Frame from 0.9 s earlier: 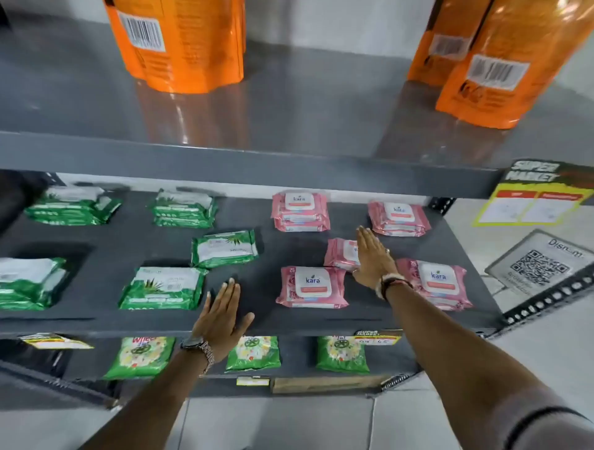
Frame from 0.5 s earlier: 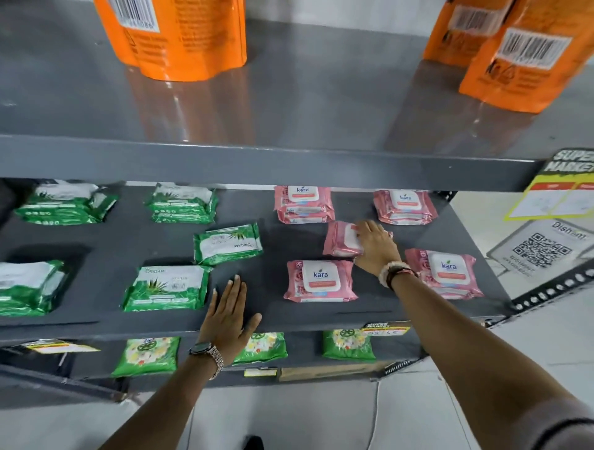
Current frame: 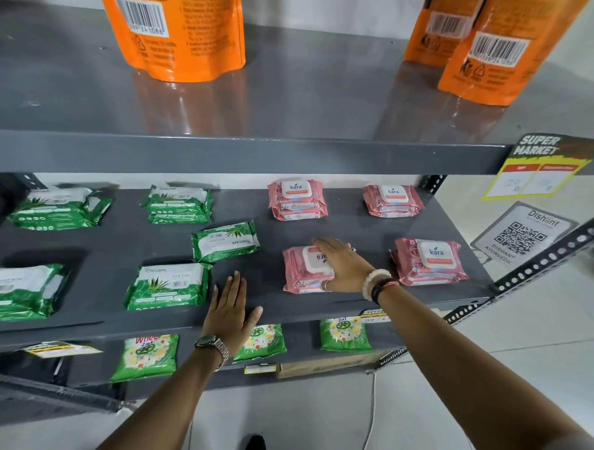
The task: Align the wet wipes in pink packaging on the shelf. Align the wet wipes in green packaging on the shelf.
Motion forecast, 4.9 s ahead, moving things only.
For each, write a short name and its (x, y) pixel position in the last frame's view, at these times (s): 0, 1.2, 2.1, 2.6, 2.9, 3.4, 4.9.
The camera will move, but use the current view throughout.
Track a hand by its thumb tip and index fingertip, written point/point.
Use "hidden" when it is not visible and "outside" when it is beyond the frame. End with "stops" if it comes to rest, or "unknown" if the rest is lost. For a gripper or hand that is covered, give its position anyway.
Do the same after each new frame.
green wet wipes pack: (226, 241) (226, 241) (226, 241) (226, 241) (219, 238) (164, 277) (163, 271)
left hand: (261, 305)/(242, 278) (259, 303)/(241, 286) (227, 294)/(208, 263) (106, 319)/(85, 299) (103, 318)/(90, 301) stops
right hand: (324, 285)/(315, 240) (338, 266)/(311, 237) (292, 265)/(297, 223) (235, 255)/(227, 220) (221, 257)/(222, 223) (163, 296)/(165, 252) (150, 292)/(165, 252)

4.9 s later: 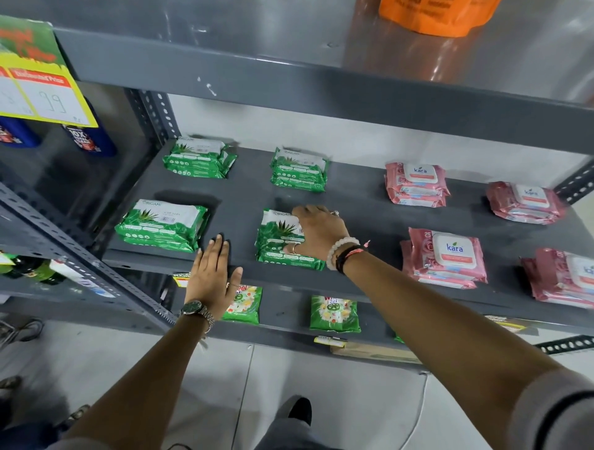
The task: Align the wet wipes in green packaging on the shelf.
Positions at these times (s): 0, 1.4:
left hand: (240, 267)/(224, 247) (319, 246)/(316, 221)
right hand: (285, 249)/(297, 214) (426, 244)/(437, 224)

